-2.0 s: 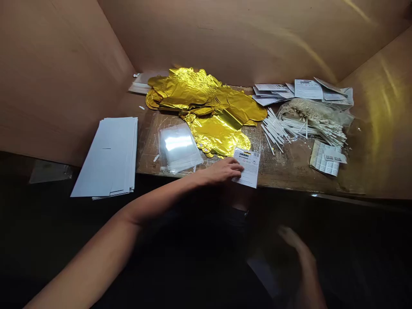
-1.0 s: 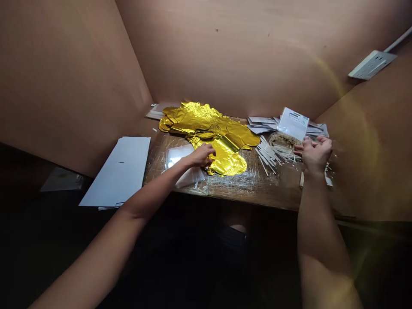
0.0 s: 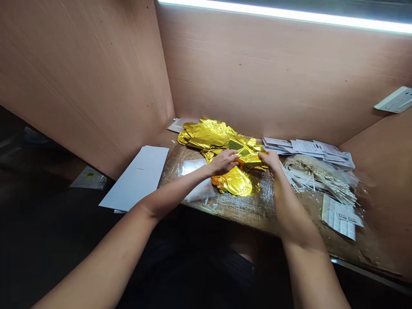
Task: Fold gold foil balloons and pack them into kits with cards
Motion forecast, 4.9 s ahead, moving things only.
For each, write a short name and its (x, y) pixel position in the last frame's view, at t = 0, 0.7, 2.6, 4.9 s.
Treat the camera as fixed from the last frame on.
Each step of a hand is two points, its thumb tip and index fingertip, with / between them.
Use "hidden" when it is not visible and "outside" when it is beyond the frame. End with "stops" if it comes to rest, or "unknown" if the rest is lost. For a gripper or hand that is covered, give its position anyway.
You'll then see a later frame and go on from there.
gold foil balloon: (245, 154) (242, 158) (247, 199) (202, 219)
left hand: (236, 164)/(238, 160) (233, 179)/(234, 169) (237, 203)/(233, 200) (125, 174)/(125, 177)
right hand: (256, 151)/(259, 156) (253, 148)/(251, 149) (246, 192)/(245, 197) (211, 219)/(210, 212)

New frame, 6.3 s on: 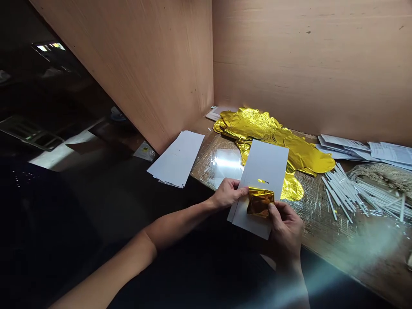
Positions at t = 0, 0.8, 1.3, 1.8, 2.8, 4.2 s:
gold foil balloon: (260, 203) (257, 217) hidden hidden hidden hidden
white folding header card: (261, 183) (250, 203) (265, 218) (267, 196) (266, 202) (269, 241)
white folding header card: (233, 211) (204, 151) stops
clear plastic bag: hidden hidden hidden (231, 167) (227, 167) (264, 201)
left hand: (255, 191)/(253, 194) (255, 191)/(255, 192) (270, 205)/(258, 204) (273, 189)/(268, 182) (247, 176)/(239, 176) (274, 195)/(271, 203)
right hand: (270, 204)/(269, 206) (266, 210)/(270, 217) (274, 207)/(269, 206) (327, 202)/(331, 206) (272, 207)/(267, 206) (279, 237)/(268, 237)

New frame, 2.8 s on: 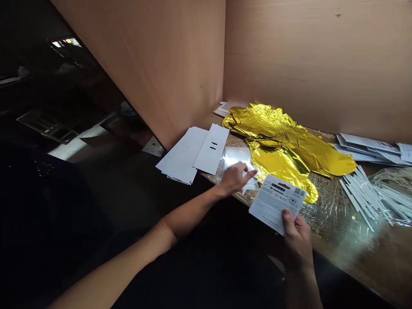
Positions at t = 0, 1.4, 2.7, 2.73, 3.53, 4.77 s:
white folding header card: (277, 203) (273, 243) (281, 220) (281, 219) (295, 228) hidden
clear plastic bag: (237, 165) (273, 202) (287, 224) (287, 223) (301, 230) hidden
left hand: (257, 176)/(249, 175) (288, 197)/(283, 204) (298, 205)/(289, 198) (299, 202)/(289, 196) (295, 255)/(303, 248) unknown
right hand: (284, 209)/(277, 207) (291, 240)/(278, 238) (301, 244)/(293, 238) (299, 245)/(291, 241) (306, 253)/(293, 255) (346, 272)/(335, 274)

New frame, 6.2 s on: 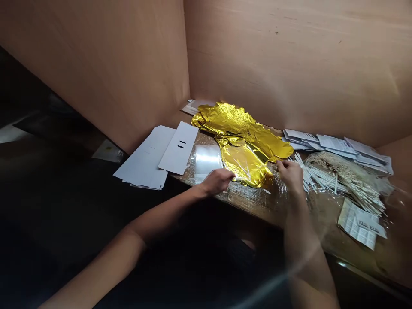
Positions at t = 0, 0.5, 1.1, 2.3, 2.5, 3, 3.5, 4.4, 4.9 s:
white folding header card: (179, 148) (179, 148) (179, 148) (179, 148) (179, 148) (179, 148) (179, 148) (180, 144) (199, 141)
gold foil balloon: (246, 161) (250, 163) (260, 155) (249, 196) (257, 201) (245, 202) (243, 216) (233, 206) (221, 180)
left hand: (230, 178)/(236, 178) (228, 167)/(227, 169) (210, 162)/(212, 164) (243, 212)/(252, 202) (242, 209)/(249, 208) (247, 207)/(248, 203) (239, 213)/(241, 207) (198, 162)/(194, 152) (189, 153)/(193, 150)
right hand: (278, 160)/(278, 168) (265, 149)/(271, 149) (276, 137)/(277, 144) (260, 202)/(258, 205) (254, 213)/(256, 209) (251, 208)/(247, 207) (255, 203)/(253, 203) (235, 209)/(233, 206) (226, 186)/(226, 189)

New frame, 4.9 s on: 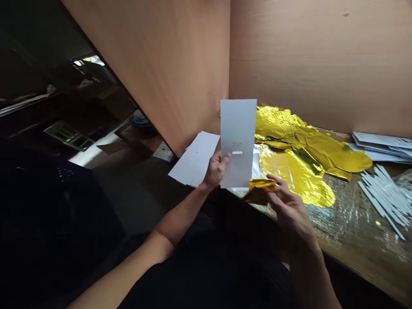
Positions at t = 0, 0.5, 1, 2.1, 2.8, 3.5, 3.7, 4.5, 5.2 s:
white folding header card: (237, 144) (282, 239) (280, 215) (285, 223) (304, 221) (278, 253) (291, 233) (294, 270) (287, 241)
clear plastic bag: hidden hidden (249, 169) (249, 169) (247, 170) (289, 201) (274, 217) (298, 214) (302, 240)
left hand: (229, 155)/(232, 153) (269, 206)/(263, 208) (293, 197)/(281, 194) (299, 206)/(290, 202) (252, 164)/(250, 161) (284, 197)/(282, 195) (282, 223)/(282, 226) (295, 204)/(289, 209) (296, 227)/(294, 226)
right hand: (269, 192)/(268, 197) (268, 215)/(273, 220) (298, 206)/(296, 215) (312, 224)/(303, 225) (314, 230)/(305, 225) (300, 246)/(286, 243) (310, 234)/(291, 228) (317, 252)/(302, 250) (301, 239)/(290, 234)

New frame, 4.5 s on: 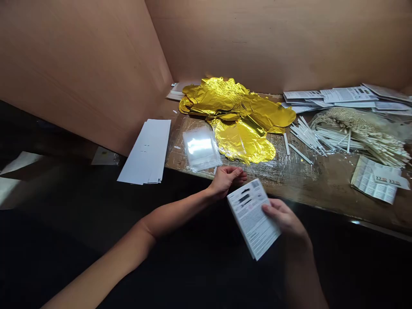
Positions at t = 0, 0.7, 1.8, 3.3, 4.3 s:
white folding header card: (254, 218) (246, 198) (269, 182) (266, 176) (382, 94)
clear plastic bag: (239, 179) (246, 199) (271, 183) (266, 176) (383, 94)
left hand: (244, 168)/(243, 174) (246, 187)/(247, 186) (265, 197)/(266, 188) (250, 183)/(257, 189) (243, 137)/(233, 134)
right hand: (263, 200)/(256, 202) (253, 194)/(247, 193) (273, 195)/(269, 203) (310, 220)/(308, 221) (402, 97)/(397, 104)

